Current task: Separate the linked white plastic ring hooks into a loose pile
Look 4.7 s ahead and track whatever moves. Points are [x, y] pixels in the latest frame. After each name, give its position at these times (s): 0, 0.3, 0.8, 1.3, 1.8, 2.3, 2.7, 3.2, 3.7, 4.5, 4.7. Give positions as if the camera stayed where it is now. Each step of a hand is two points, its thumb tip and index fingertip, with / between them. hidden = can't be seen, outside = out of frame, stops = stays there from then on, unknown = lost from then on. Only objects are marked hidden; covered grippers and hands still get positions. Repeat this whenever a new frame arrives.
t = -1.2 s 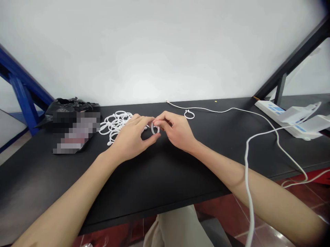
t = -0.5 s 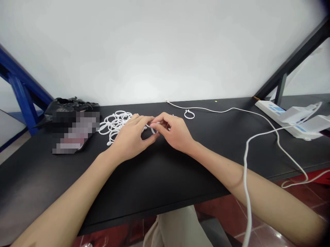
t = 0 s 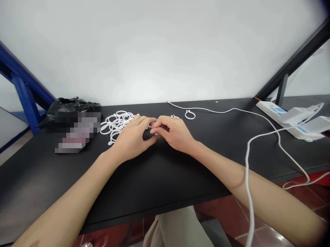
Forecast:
pile of white plastic ring hooks: [117, 125] [117, 125] [117, 125] [117, 125] [117, 125] [117, 125] [117, 125] [131, 126] stops
white plastic ring hook: [154, 129] [153, 130] [152, 124] [152, 122] [151, 127] [151, 126] hidden hidden hidden hidden hidden
white plastic ring hook: hidden hidden hidden hidden hidden hidden [171, 125] [170, 120] [170, 120] [165, 113] [163, 115]
left hand: [157, 135]/[157, 128] [158, 135]/[157, 128] [150, 123]/[147, 115] [148, 126]/[145, 112] [154, 131]/[154, 124] [155, 130]/[154, 122] [126, 114]/[118, 103] [130, 120]/[127, 113] [135, 124]/[125, 114] [123, 123]/[124, 111] [121, 121]/[121, 110]
right hand: [152, 128]/[155, 133] [150, 129]/[154, 133] [155, 123]/[157, 115] [158, 124]/[158, 122] [150, 128]/[150, 126] [151, 125]/[151, 122] [166, 118]/[171, 115] [170, 122]/[169, 121] [169, 122]/[170, 121] [164, 117]/[167, 120] [161, 120]/[164, 123]

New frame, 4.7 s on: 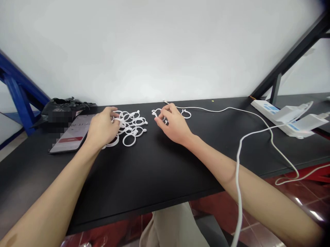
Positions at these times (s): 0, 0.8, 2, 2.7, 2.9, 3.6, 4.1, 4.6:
pile of white plastic ring hooks: [125, 126] [130, 125] [109, 125] stops
white plastic ring hook: [158, 114] [152, 117] [146, 122] [144, 130] [144, 129] hidden hidden hidden
white plastic ring hook: hidden hidden hidden hidden hidden [167, 122] [153, 110] [143, 118]
left hand: [117, 120]/[117, 109] [128, 114]/[129, 111] [151, 130]/[150, 115] [150, 134]/[149, 109] [152, 133]/[152, 119] [137, 119]/[129, 109] [146, 122]/[145, 114] [147, 122]/[148, 117]
right hand: [157, 118]/[160, 122] [151, 122]/[155, 125] [150, 122]/[152, 128] [146, 127]/[146, 129] [147, 124]/[150, 129] [160, 123]/[165, 121] [156, 116]/[153, 116] [144, 124]/[151, 123]

